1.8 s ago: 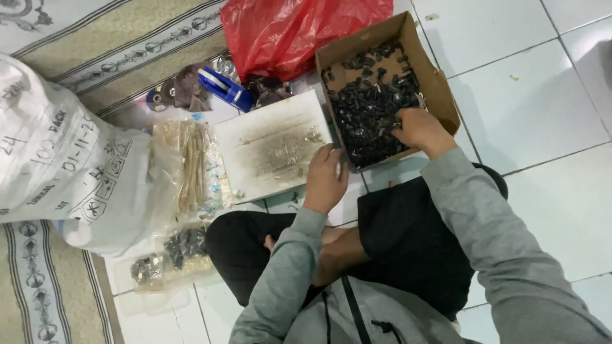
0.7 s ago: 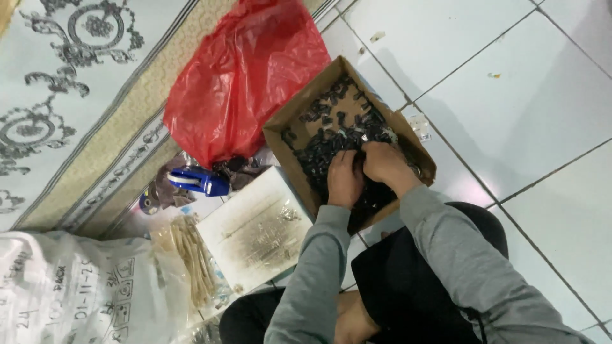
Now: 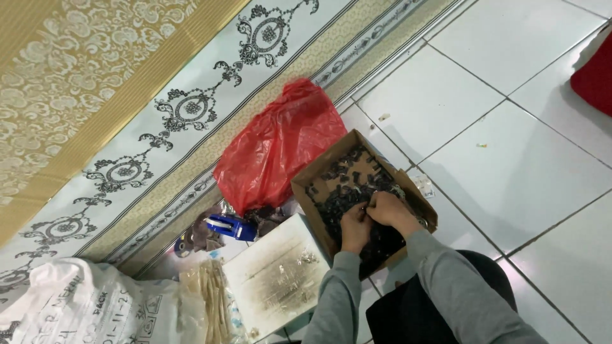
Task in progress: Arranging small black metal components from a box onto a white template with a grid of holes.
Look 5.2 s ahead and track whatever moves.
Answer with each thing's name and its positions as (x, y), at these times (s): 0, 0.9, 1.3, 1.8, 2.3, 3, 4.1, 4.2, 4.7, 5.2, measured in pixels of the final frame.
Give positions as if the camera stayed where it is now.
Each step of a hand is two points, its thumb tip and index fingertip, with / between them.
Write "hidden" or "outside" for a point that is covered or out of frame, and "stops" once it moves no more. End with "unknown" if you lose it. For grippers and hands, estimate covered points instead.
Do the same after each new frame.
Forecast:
small black metal component: hidden hidden hidden hidden hidden (292, 297) (296, 308) (296, 302) (300, 279) (299, 215)
left hand: (369, 214)/(366, 203) (367, 207)/(365, 207) (366, 208)/(365, 206) (363, 210)/(367, 208) (353, 212)/(353, 206) (271, 326)/(272, 315) (285, 323)/(284, 314) (286, 319)/(285, 308) (289, 299)/(286, 288) (292, 245)/(283, 230)
right hand: (368, 207)/(372, 205) (369, 203)/(372, 205) (372, 201)/(373, 203) (375, 201)/(376, 204) (373, 189)/(374, 188) (282, 312)/(285, 311) (284, 327)/(284, 332) (283, 323)/(285, 323) (296, 289)/(295, 284) (288, 224)/(291, 220)

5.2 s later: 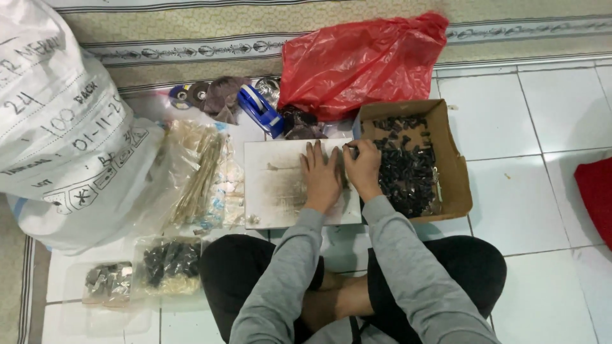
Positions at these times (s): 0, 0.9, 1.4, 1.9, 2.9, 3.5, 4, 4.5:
left hand: (336, 168)/(337, 150) (336, 168)/(336, 147) (381, 211)/(385, 196) (393, 179)/(393, 176) (408, 183)/(408, 177) (395, 185)/(394, 185) (388, 184)/(390, 180) (304, 209)/(306, 202)
right hand: (346, 147)/(349, 147) (343, 150)/(349, 146) (383, 203)/(380, 196) (412, 195)/(410, 188) (414, 180)/(410, 178) (416, 184)/(411, 189) (420, 179)/(415, 178) (345, 202)/(343, 198)

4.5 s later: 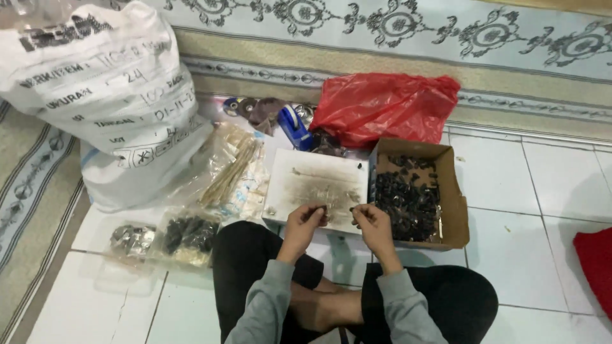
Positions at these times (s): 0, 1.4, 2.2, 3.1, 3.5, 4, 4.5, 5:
small black metal component: (323, 207) (332, 217) (346, 203) (345, 171) (350, 169) stops
left hand: (322, 209)/(323, 206) (330, 217)/(332, 213) (345, 202)/(348, 195) (349, 170)/(350, 164) (347, 175)/(346, 166) (354, 216)/(357, 208) (403, 214)/(405, 209) (406, 204)/(407, 201)
right hand: (355, 212)/(353, 211) (338, 222)/(334, 224) (349, 204)/(347, 204) (351, 195)/(353, 187) (355, 204)/(355, 196) (356, 227)/(354, 219) (421, 223)/(421, 218) (415, 220)/(415, 217)

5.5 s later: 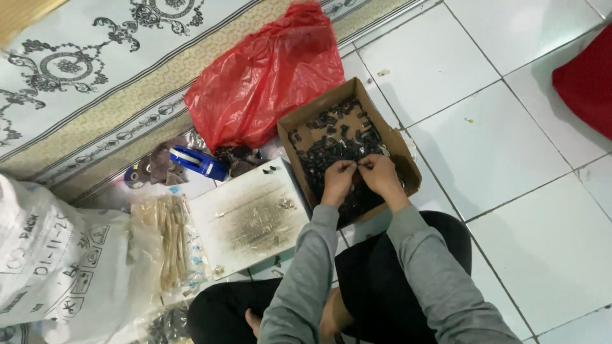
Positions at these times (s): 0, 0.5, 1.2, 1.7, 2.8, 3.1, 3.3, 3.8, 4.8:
small black metal component: hidden hidden hidden (241, 269) (262, 256) (265, 251) (270, 245) (270, 248) (269, 217)
left hand: (354, 165)/(355, 165) (351, 174)/(353, 169) (319, 193)/(322, 185) (227, 290)/(233, 283) (244, 277)/(244, 268) (249, 271)/(249, 263) (249, 267)/(250, 259) (249, 268)/(248, 259) (246, 240)/(245, 231)
right hand: (362, 167)/(362, 164) (360, 169)/(360, 165) (354, 177)/(354, 171) (296, 239)/(297, 232) (244, 282)/(242, 280) (251, 275)/(248, 270) (256, 265)/(257, 259) (254, 265)/(253, 268) (260, 231)/(260, 225)

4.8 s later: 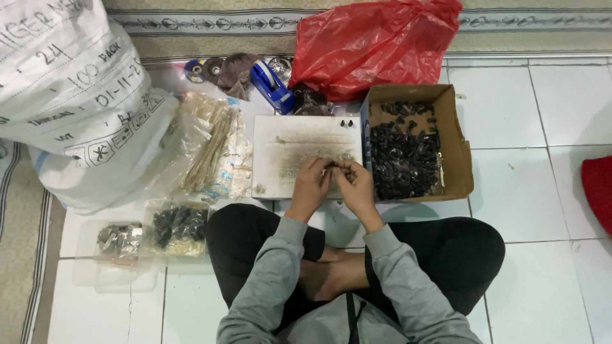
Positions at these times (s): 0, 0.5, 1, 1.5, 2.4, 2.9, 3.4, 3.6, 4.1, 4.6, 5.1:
small black metal component: (334, 164) (329, 126) (333, 127) (333, 120) stops
small black metal component: hidden hidden hidden hidden hidden hidden hidden (403, 147) (368, 173) (315, 196) (311, 194)
left hand: (330, 168)/(333, 160) (330, 127)/(331, 121) (335, 127)/(336, 121) (336, 158)/(335, 143) (396, 155)/(399, 150) (400, 157)/(400, 153) (413, 151)/(413, 146) (412, 149)/(414, 146) (370, 180)/(373, 177) (310, 200)/(311, 195) (299, 198)/(303, 193)
right hand: (336, 169)/(335, 165) (335, 152)/(337, 135) (336, 149)/(339, 130) (340, 170)/(342, 151) (416, 156)/(414, 148) (418, 151)/(414, 153) (411, 159)/(410, 153) (414, 152)/(414, 149) (375, 178)/(374, 176) (320, 202)/(318, 201) (313, 200)/(310, 202)

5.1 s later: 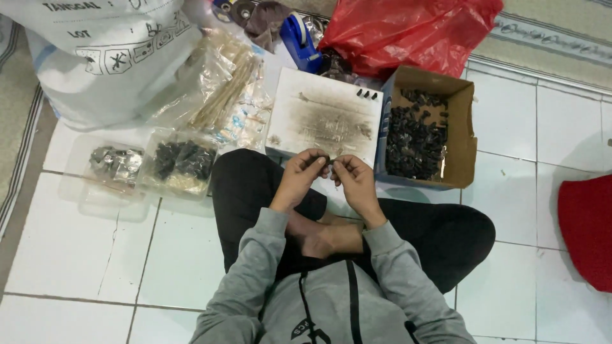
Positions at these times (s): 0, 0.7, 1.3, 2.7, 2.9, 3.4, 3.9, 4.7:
small black metal component: (329, 161) (333, 160) (338, 159) (345, 96) (346, 97) (348, 92) stops
left hand: (323, 158)/(327, 154) (331, 162)/(335, 156) (339, 158)/(340, 151) (351, 93)/(354, 88) (350, 96)/(354, 88) (352, 124)/(355, 115) (422, 141)/(424, 139) (406, 148)/(403, 149)
right hand: (337, 163)/(333, 165) (340, 167)/(338, 167) (345, 158)/(344, 159) (345, 119)/(352, 102) (345, 122)/(352, 103) (348, 143)/(353, 125) (424, 156)/(422, 150) (427, 153)/(425, 154)

